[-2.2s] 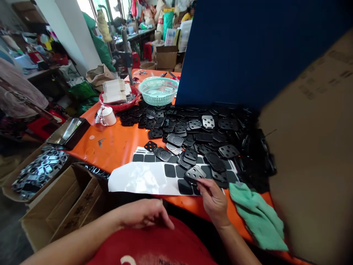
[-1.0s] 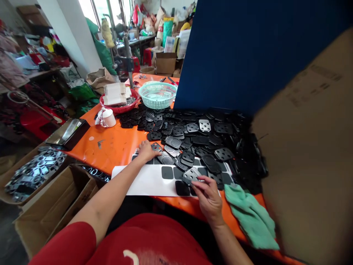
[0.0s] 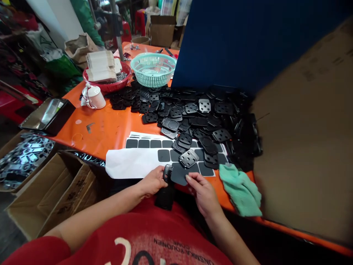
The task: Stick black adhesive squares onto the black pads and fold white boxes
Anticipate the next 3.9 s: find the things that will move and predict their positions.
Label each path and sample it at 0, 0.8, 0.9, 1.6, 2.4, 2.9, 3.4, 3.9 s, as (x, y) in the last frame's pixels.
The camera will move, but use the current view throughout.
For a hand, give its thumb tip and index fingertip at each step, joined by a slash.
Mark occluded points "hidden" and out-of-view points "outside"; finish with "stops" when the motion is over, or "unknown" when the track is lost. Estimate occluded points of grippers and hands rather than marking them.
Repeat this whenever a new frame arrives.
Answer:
black adhesive square: (180, 174) (173, 172) (173, 172) (172, 172) (170, 172) (172, 178) stops
left hand: (168, 187)/(170, 172) (170, 185)/(171, 172) (170, 185)/(171, 171) (170, 185)/(171, 171) (172, 178)/(170, 175) (177, 182)/(173, 176) (178, 184)/(172, 176) (179, 188)/(175, 177)
right hand: (186, 176)/(187, 178) (177, 171)/(180, 173) (177, 171)/(180, 173) (176, 170)/(179, 173) (175, 173)/(176, 179) (180, 170)/(179, 174) (175, 172)/(175, 177) (174, 174)/(173, 173)

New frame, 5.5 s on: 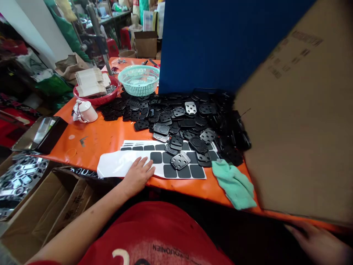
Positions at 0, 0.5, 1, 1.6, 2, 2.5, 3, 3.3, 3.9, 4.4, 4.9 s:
black hinged pad: (180, 160) (180, 160) (185, 162) (184, 175) (180, 175) (164, 173) (163, 180) (171, 189) (172, 189) (172, 186) (174, 171)
green cloth: (234, 184) (234, 184) (234, 184) (234, 184) (234, 184) (234, 184) (225, 173) (227, 183) (232, 181) (227, 173) (227, 173)
black and green utility knife: hidden hidden hidden hidden hidden hidden hidden hidden (239, 154) (216, 164) (192, 181)
left hand: (148, 173)/(155, 169) (172, 175)/(168, 163) (182, 170)/(180, 153) (190, 187)/(183, 163) (179, 184)/(177, 160) (149, 147)/(164, 150) (162, 153)/(167, 161) (181, 171)/(180, 175) (180, 168)/(180, 169) (178, 165)/(180, 171) (174, 172)/(181, 164)

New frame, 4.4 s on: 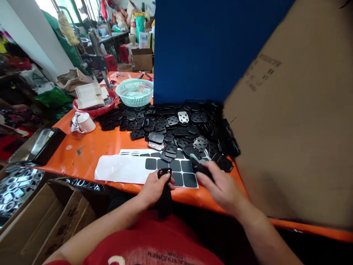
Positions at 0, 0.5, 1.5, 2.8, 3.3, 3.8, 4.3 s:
black hinged pad: (165, 194) (167, 178) (165, 195) (156, 171) (161, 180) (158, 181) (158, 186)
green cloth: (196, 159) (196, 159) (196, 159) (166, 190) (172, 202) (168, 205) (174, 207)
black and green utility knife: (204, 171) (183, 188) (222, 176) (236, 187) stops
left hand: (171, 173)/(173, 179) (167, 180)/(174, 172) (171, 174)/(173, 177) (148, 156)/(161, 160) (158, 168)/(166, 166) (154, 161)/(165, 166) (153, 161)/(164, 166)
right hand: (198, 172)/(200, 171) (179, 191)/(182, 196) (215, 175)/(214, 175) (162, 203)/(162, 182) (168, 189)/(168, 180) (159, 198)/(162, 184) (166, 194)/(164, 190)

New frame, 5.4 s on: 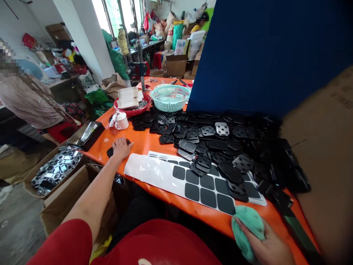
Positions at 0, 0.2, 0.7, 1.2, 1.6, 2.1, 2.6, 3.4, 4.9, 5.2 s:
black hinged pad: (203, 163) (203, 163) (203, 163) (206, 159) (205, 156) (217, 201) (206, 205) (202, 194) (191, 190) (195, 201)
green cloth: (247, 228) (247, 227) (252, 230) (254, 232) (257, 235) (248, 218) (240, 225) (231, 252) (218, 222) (254, 234)
left hand: (134, 142)/(125, 138) (136, 145)/(125, 138) (151, 140)/(144, 135) (219, 172)/(204, 156) (209, 165)/(203, 151) (223, 197)/(227, 203) (213, 210)/(211, 202) (201, 184)/(202, 179) (185, 171)/(201, 184) (193, 184)/(196, 179)
right hand: (239, 218)/(242, 215) (238, 217)/(243, 217) (241, 221)/(242, 216) (240, 221)/(242, 217) (243, 223)/(243, 218) (216, 216)/(225, 202) (225, 228)/(218, 210) (227, 214)/(212, 209) (209, 227)/(196, 211) (224, 225)/(221, 214)

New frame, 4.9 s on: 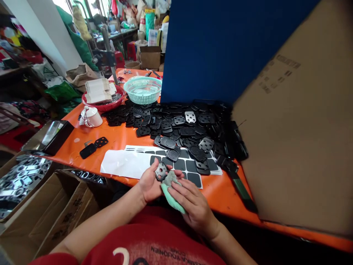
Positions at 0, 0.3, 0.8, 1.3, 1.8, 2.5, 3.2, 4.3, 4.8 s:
black hinged pad: (164, 174) (170, 182) (172, 191) (178, 176) (178, 176) (178, 179) (172, 196) (165, 184) (115, 137)
green cloth: (172, 193) (199, 195) (203, 184) stops
black and green utility knife: (242, 191) (242, 191) (233, 178) (200, 191) (189, 193) (191, 193) (230, 176) (240, 189) (240, 189)
left hand: (158, 159)/(170, 167) (164, 168)/(167, 163) (179, 175)/(181, 173) (179, 177)/(183, 176) (172, 181)/(180, 170) (175, 182)/(181, 173) (181, 178)/(182, 177) (158, 157)/(172, 167) (116, 141)/(118, 133)
right hand: (178, 201)/(166, 190) (189, 196)/(186, 188) (234, 185)/(237, 172) (202, 196)/(196, 180) (191, 198)/(186, 180) (192, 197)/(187, 179) (225, 177)/(231, 169) (172, 196)/(170, 191) (191, 185)/(190, 175)

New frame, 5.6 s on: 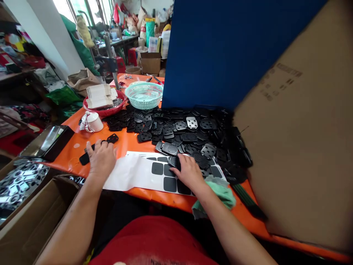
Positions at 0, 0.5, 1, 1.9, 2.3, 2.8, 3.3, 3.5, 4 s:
black hinged pad: (175, 161) (182, 165) (179, 185) (159, 178) (165, 180) (167, 186) (144, 150) (117, 146) (103, 153)
green cloth: (218, 197) (218, 197) (218, 197) (220, 197) (205, 207) (180, 211) (176, 226) (205, 211) (213, 211)
left hand: (116, 149)/(113, 148) (156, 172)/(153, 153) (186, 199)/(180, 176) (149, 163)/(170, 173) (155, 164)/(176, 173) (159, 169)/(182, 180) (141, 152)/(149, 157) (123, 148)/(115, 146) (131, 147)/(125, 140)
right hand: (173, 166)/(177, 156) (190, 161)/(184, 165) (184, 184)/(182, 182) (195, 194)/(191, 186) (212, 203)/(208, 193) (180, 201)/(173, 189) (189, 214)/(180, 205) (211, 201)/(207, 192) (219, 202)/(216, 192)

